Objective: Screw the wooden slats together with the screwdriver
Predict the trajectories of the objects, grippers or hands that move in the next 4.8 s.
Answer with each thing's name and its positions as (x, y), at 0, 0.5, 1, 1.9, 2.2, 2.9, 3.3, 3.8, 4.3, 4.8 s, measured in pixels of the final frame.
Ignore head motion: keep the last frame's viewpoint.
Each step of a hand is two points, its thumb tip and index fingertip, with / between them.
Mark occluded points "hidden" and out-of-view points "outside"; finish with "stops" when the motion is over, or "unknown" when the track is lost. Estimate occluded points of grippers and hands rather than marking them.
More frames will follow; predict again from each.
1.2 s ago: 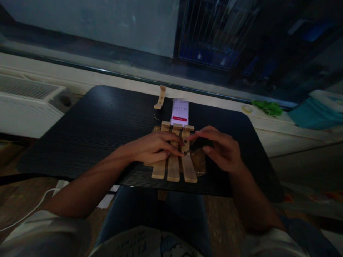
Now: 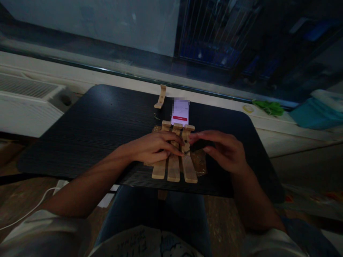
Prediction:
right hand: (201, 151)/(197, 135) (195, 149)/(204, 135) (203, 150)/(197, 134) (196, 142)/(204, 127) (206, 146)/(202, 130) (200, 145)/(208, 132) (207, 145)/(204, 131) (201, 148)/(208, 135) (205, 147)/(201, 132) (201, 149)/(206, 135)

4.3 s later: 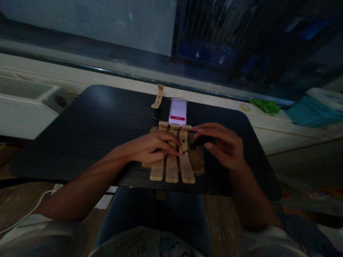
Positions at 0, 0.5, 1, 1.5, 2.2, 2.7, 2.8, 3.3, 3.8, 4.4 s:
right hand: (202, 146)/(197, 132) (199, 149)/(203, 135) (195, 146)/(198, 135) (200, 149)/(198, 133) (195, 148)/(191, 133) (195, 146)/(192, 134) (192, 145)/(193, 132) (192, 139)/(190, 130) (191, 149)/(187, 137) (193, 146)/(191, 132)

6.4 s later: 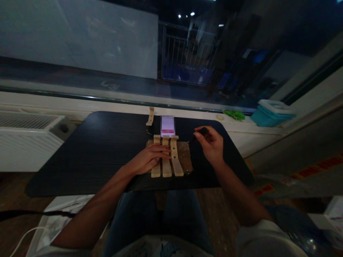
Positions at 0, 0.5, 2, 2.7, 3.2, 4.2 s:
black-handled screwdriver: (197, 136) (191, 128) (195, 130) (199, 130) (189, 127) (182, 139)
curved wooden slat: (151, 117) (151, 117) (149, 115) (161, 120) (178, 141) (176, 158)
left hand: (159, 158)/(172, 159) (151, 158)/(165, 160) (145, 124)/(150, 122) (155, 135)/(165, 129) (176, 155)/(182, 154) (169, 164)/(178, 159)
right hand: (194, 133)/(194, 131) (198, 120)/(195, 122) (203, 122)/(199, 126) (192, 124)/(190, 124) (180, 127)/(180, 124) (174, 140)/(172, 137)

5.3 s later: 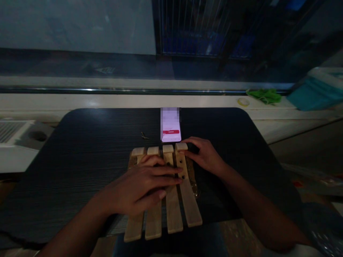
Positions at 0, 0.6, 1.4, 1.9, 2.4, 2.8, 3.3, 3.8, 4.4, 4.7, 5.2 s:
black-handled screwdriver: (193, 148) (193, 149) (193, 149) (193, 149) (194, 150) (194, 150) (194, 147) (210, 131) (207, 130) stops
small screw: hidden hidden hidden hidden hidden hidden hidden hidden hidden (141, 135) (118, 130)
left hand: (164, 194)/(185, 183) (163, 192)/(186, 181) (162, 192)/(186, 181) (160, 191)/(186, 182) (161, 191)/(185, 183) (160, 191)/(184, 182) (160, 188)/(184, 186) (128, 132)/(130, 131) (143, 137)/(143, 136) (138, 134)/(137, 133) (112, 130)/(109, 126)
right hand: (180, 151)/(178, 145) (180, 152)/(178, 146) (180, 153)/(179, 148) (180, 153)/(179, 148) (180, 153)/(179, 147) (180, 153)/(178, 147) (182, 152)/(180, 144) (201, 133)/(196, 126) (198, 130)/(194, 127) (198, 131)/(193, 128) (196, 132)/(192, 128)

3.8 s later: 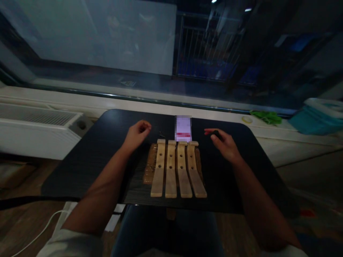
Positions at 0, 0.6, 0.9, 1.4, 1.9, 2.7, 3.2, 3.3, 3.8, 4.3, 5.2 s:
black-handled screwdriver: (216, 135) (214, 135) (213, 135) (213, 136) (213, 136) (217, 138) (201, 148) stops
small screw: hidden hidden (159, 134) (150, 123) (177, 141) (193, 157) (192, 156) (192, 156) (192, 156) (194, 155) (194, 151)
left hand: (151, 129)/(152, 129) (160, 136)/(160, 135) (158, 132)/(156, 132) (148, 122)/(144, 120) (177, 144)/(174, 139) (191, 154)/(190, 157) (189, 154)/(188, 157) (188, 155)/(188, 157) (189, 156)/(189, 158) (192, 156)/(190, 158) (191, 153)/(188, 156)
right hand: (209, 135)/(205, 131) (207, 133)/(203, 132) (206, 134)/(202, 132) (205, 135)/(201, 133) (205, 135)/(202, 133) (206, 136)/(206, 137) (190, 158)/(190, 146) (191, 158)/(190, 147) (190, 159)/(190, 147) (190, 158)/(190, 149) (194, 153)/(191, 147)

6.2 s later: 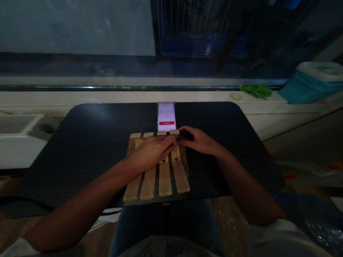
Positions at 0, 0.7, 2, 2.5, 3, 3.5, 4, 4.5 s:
black-handled screwdriver: (186, 135) (198, 130) (181, 127) (180, 129) (182, 129) (182, 130) (184, 129) (184, 127)
left hand: (172, 144)/(172, 145) (172, 144)/(172, 144) (172, 143)/(172, 143) (172, 143)/(174, 141) (172, 143)/(175, 140) (172, 144)/(173, 144) (171, 145)/(173, 143) (169, 159)/(176, 154)
right hand: (177, 142)/(175, 135) (208, 118)/(200, 123) (178, 128)/(174, 118) (174, 134)/(172, 118) (174, 134)/(176, 118) (173, 136)/(176, 120) (177, 135)/(178, 118) (177, 133)/(179, 118)

